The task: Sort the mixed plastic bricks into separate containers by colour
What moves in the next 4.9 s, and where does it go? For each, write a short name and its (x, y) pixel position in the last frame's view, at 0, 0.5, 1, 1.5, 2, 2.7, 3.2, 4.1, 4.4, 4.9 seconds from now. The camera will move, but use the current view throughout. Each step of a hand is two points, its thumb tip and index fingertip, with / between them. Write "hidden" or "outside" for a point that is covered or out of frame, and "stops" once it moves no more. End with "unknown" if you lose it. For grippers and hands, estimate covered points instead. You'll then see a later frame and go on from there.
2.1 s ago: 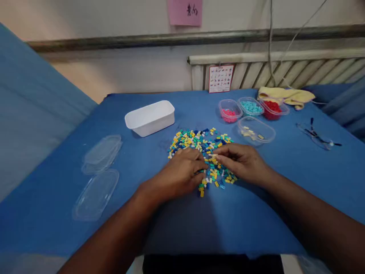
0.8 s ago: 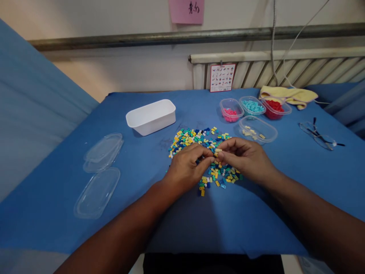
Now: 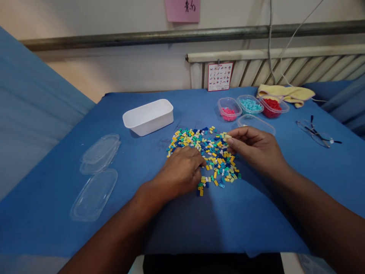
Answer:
small bunch of cream bricks: (228, 138) (225, 142) (214, 155) (213, 153) (262, 116) hidden hidden hidden hidden hidden
left hand: (197, 170)/(205, 169) (202, 168)/(203, 170) (221, 156)/(210, 153) (223, 160)/(222, 150) (180, 129)/(179, 125) (198, 153)/(198, 140) (200, 153)/(197, 139) (190, 145)/(189, 134) (196, 152)/(197, 141) (177, 139)/(179, 131)
right hand: (224, 140)/(226, 138) (222, 144)/(224, 143) (217, 160)/(213, 157) (221, 164)/(209, 163) (266, 119)/(260, 115) (228, 169)/(226, 168) (228, 147)/(219, 144) (223, 176)/(217, 174) (222, 170)/(211, 164) (219, 170)/(208, 156)

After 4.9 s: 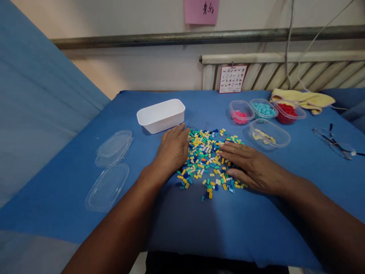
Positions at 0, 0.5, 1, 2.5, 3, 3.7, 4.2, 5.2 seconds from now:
cream plastic brick: hidden hidden hidden (199, 150) (222, 158) (224, 159) (223, 159) (254, 133)
left hand: (188, 138)/(189, 130) (187, 148)/(190, 149) (183, 155)/(189, 155) (201, 151)/(200, 153) (226, 164)/(223, 160) (227, 163)/(223, 159) (227, 163)/(224, 160) (195, 129)/(196, 129)
right hand: (229, 172)/(218, 157) (231, 173)/(225, 170) (231, 174)/(225, 172) (226, 171)/(221, 163) (227, 162)/(223, 160) (232, 159)/(228, 158) (229, 165)/(224, 161) (259, 138)/(255, 134)

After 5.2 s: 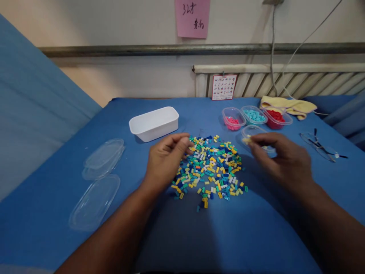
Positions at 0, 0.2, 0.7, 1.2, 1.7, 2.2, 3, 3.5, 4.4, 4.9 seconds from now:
cream plastic brick: (246, 141) (262, 130) hidden hidden hidden hidden hidden hidden hidden hidden
cream plastic brick: hidden hidden hidden hidden hidden hidden (208, 163) (220, 170) (262, 135) hidden
left hand: (190, 139)/(190, 137) (175, 134)/(176, 133) (188, 153)/(194, 151) (180, 153)/(185, 153) (185, 157)/(191, 158) (185, 160)/(190, 161) (206, 164)/(208, 164) (217, 171)/(216, 170) (185, 185)/(184, 191) (192, 170)/(191, 173)
right hand: (251, 146)/(248, 142) (267, 134)/(265, 131) (247, 149)/(244, 144) (234, 164)/(229, 160) (232, 167)/(227, 163) (231, 169)/(225, 165) (226, 177)/(219, 166) (224, 174)/(220, 171) (264, 137)/(262, 131) (260, 138)/(255, 133)

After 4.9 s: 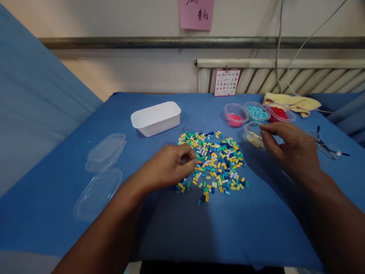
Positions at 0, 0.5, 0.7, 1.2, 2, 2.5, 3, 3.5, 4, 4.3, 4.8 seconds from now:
cream plastic brick: hidden (218, 171) (221, 171) (220, 173) (220, 174) (220, 173) (222, 163) (225, 161) (223, 161) (223, 159) (264, 131)
cream plastic brick: hidden hidden hidden hidden hidden hidden (214, 162) (220, 164) (222, 161) (222, 160) (264, 131)
left hand: (194, 165)/(193, 167) (226, 178)/(217, 169) (199, 150)/(200, 149) (183, 142)/(186, 139) (181, 145)/(183, 144) (181, 151)/(184, 152) (222, 167)/(215, 163) (227, 173)/(222, 161) (227, 168)/(219, 160) (227, 167)/(220, 160) (177, 133)/(178, 130)
right hand: (263, 134)/(258, 129) (225, 178)/(219, 177) (226, 177)/(222, 174) (225, 178)/(221, 176) (225, 179)/(221, 177) (225, 179)/(220, 176) (224, 169)/(221, 164) (226, 165)/(223, 162) (224, 164)/(223, 161) (225, 164)/(222, 161) (266, 132)/(265, 127)

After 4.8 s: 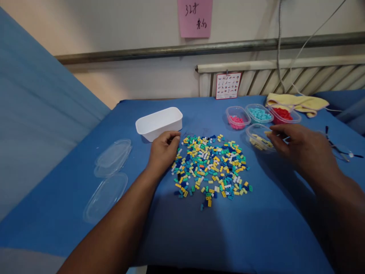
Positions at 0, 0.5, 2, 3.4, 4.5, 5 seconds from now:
left hand: (179, 137)/(181, 134) (205, 157)/(208, 146) (201, 149)/(204, 148) (188, 151)/(192, 150) (181, 144)/(189, 138) (183, 139)/(188, 135)
right hand: (270, 134)/(269, 129) (242, 156)/(238, 154) (219, 173)/(213, 164) (233, 164)/(229, 165) (224, 184)/(215, 176) (227, 179)/(218, 174)

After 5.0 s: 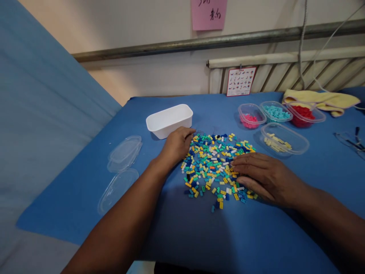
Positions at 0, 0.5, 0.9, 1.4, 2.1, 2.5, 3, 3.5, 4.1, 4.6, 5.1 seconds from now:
off-white plastic brick: hidden (192, 136) (191, 136) (207, 143) hidden hidden hidden hidden hidden hidden hidden
left hand: (193, 136)/(198, 132) (192, 137)/(192, 133) (193, 137)/(191, 134) (210, 142)/(205, 145) (219, 161)/(223, 155) (202, 146)/(206, 140) (202, 158)/(204, 158) (187, 149)/(192, 150) (182, 152)/(186, 154) (190, 150)/(197, 149) (186, 156)/(193, 154)
right hand: (240, 180)/(230, 174) (239, 180)/(232, 175) (244, 173)/(237, 169) (246, 170)/(240, 161) (249, 153)/(243, 151) (255, 148)/(249, 152) (253, 152)/(252, 166) (247, 159)/(242, 154) (248, 160)/(244, 155) (247, 160)/(242, 155) (246, 161)/(241, 159)

